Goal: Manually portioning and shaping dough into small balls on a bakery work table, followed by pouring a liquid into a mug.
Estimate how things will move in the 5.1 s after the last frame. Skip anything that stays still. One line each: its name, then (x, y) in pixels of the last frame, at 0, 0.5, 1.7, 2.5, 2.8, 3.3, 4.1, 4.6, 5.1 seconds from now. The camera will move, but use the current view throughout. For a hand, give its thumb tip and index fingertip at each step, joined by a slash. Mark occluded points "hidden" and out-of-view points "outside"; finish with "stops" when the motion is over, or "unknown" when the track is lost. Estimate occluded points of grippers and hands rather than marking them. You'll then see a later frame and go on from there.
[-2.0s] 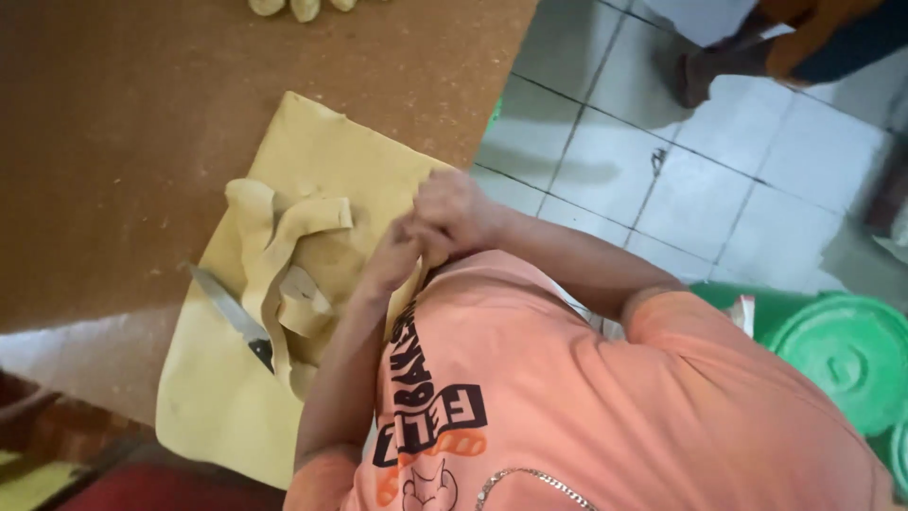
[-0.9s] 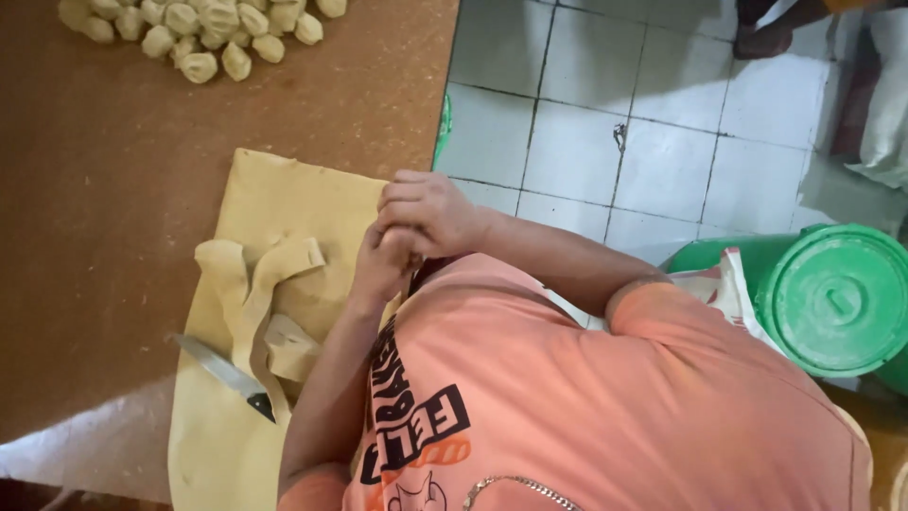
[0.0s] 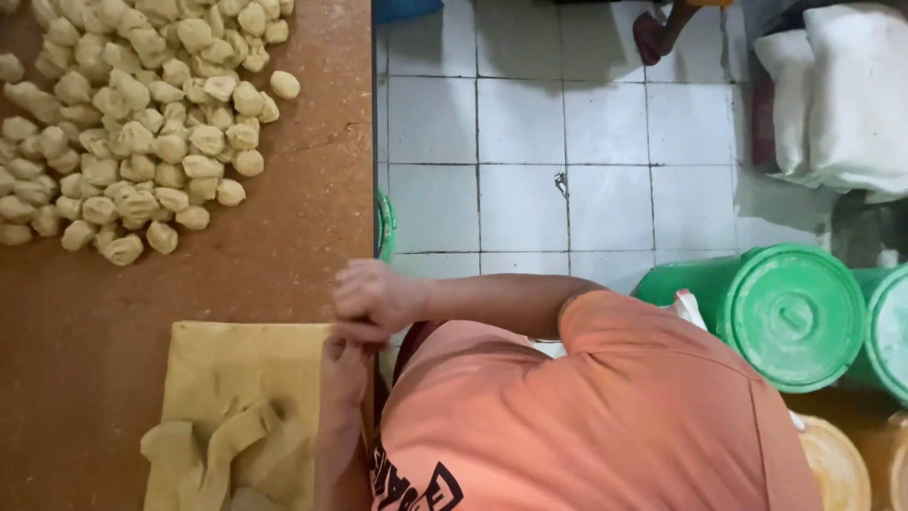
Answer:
long dough strip: (224, 447) (224, 447) (242, 448) (287, 378) (313, 343) (322, 327) (299, 430) (294, 448) (311, 439)
left hand: (356, 333)/(355, 317) (348, 324)/(371, 331) outside (306, 495)/(284, 505) (285, 425)/(276, 419) (313, 377)/(296, 358) (352, 373)/(338, 349) (372, 362)/(362, 342) (412, 403)/(406, 394)
right hand: (333, 340)/(361, 328) (308, 338)/(328, 334) (234, 408)/(230, 407) (244, 306)/(242, 277) (310, 259)/(296, 214) (368, 303)/(345, 292) (307, 360)/(312, 357) (339, 403)/(360, 385) (290, 344)/(297, 317)

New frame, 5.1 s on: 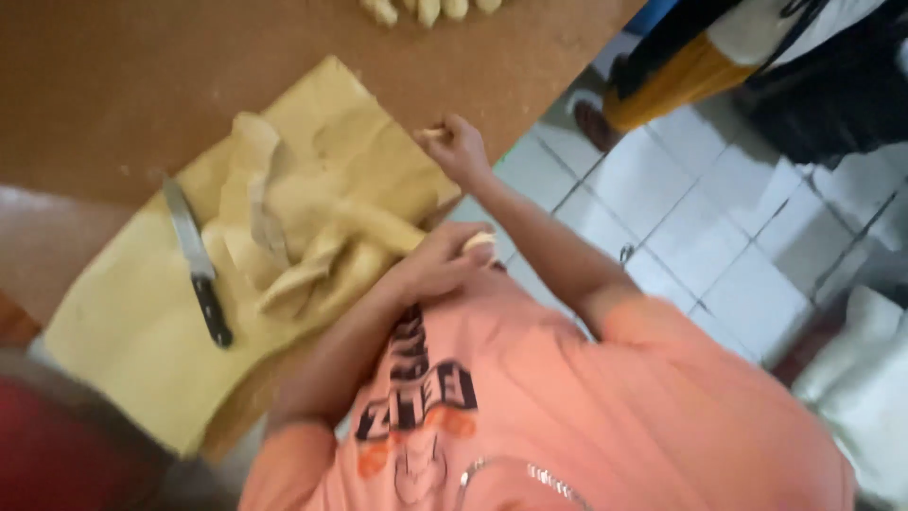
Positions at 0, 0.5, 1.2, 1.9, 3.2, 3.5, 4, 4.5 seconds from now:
long dough strip: (372, 224) (314, 259) (300, 265) (297, 278) (272, 271) (312, 287) (387, 209) (367, 253)
left hand: (487, 256)/(486, 248) (383, 207)/(393, 212) (385, 217)/(392, 227) (368, 220)/(378, 205) (379, 260)/(395, 245) (364, 234)/(371, 214) (396, 215)/(398, 209) (363, 201)/(377, 214)
right hand: (422, 144)/(440, 132) (352, 199)/(370, 204) (344, 187)/(370, 202) (361, 219)/(385, 217) (362, 154)/(382, 144) (319, 226)/(345, 230) (362, 137)/(379, 133) (326, 184)/(346, 193)

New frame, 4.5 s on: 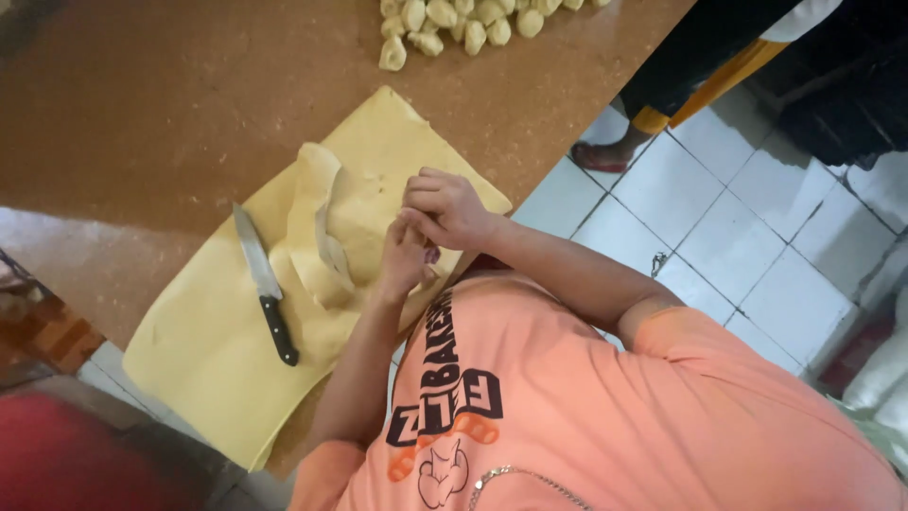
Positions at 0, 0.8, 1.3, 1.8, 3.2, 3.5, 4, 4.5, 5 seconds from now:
long dough strip: (430, 273) (406, 267) (430, 256) (489, 254) (545, 265) (530, 279) (479, 336) (480, 317) (472, 240)
left hand: (418, 224)/(432, 235) (414, 226)/(424, 230) (451, 253)/(466, 222) (490, 213)/(503, 228) (517, 246)/(528, 244) (539, 265)/(539, 267) (486, 322)/(495, 290) (487, 310)/(483, 316) (480, 254)/(480, 222)
right hand: (401, 208)/(416, 216) (375, 199)/(397, 208) (448, 170)/(448, 146) (483, 184)/(493, 204) (552, 231)/(551, 238) (514, 225)/(524, 241) (475, 329)/(478, 328) (480, 260)/(487, 285) (481, 193)/(484, 183)

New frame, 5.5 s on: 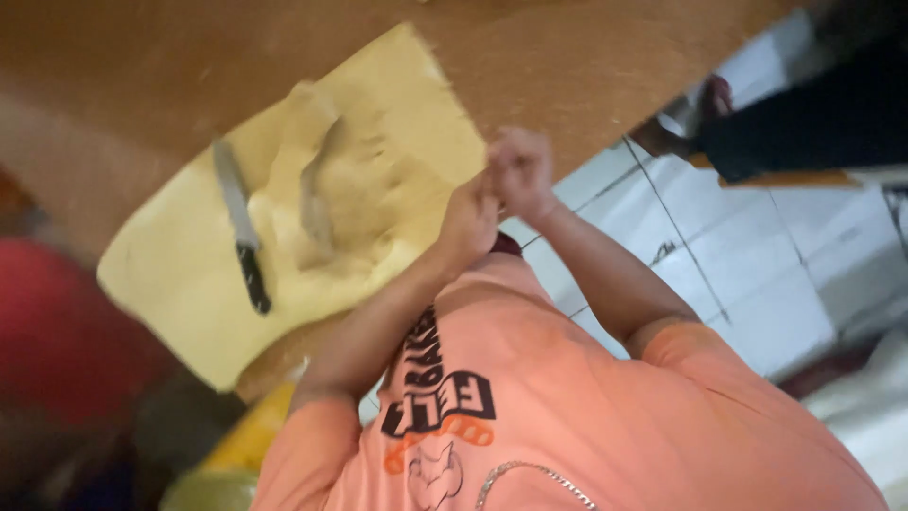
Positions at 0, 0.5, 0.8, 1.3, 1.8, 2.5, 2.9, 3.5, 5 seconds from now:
wide dough strip: (295, 170) (295, 170) (294, 184) (453, 150) (459, 136) (447, 157) (436, 169) (404, 216) (428, 219)
left hand: (492, 187)/(500, 191) (353, 250)/(361, 221) (320, 255)/(288, 236) (392, 210)/(366, 186) (361, 232)/(326, 218) (563, 56)/(556, 35) (648, 60)/(639, 32) (583, 182)/(585, 196) (561, 229)/(558, 208)
right hand: (493, 153)/(496, 173) (378, 147)/(359, 105) (314, 178)/(300, 138) (555, 129)/(596, 90) outside outside (697, 115)/(706, 89) (578, 193)/(576, 198) (519, 120)/(526, 109)

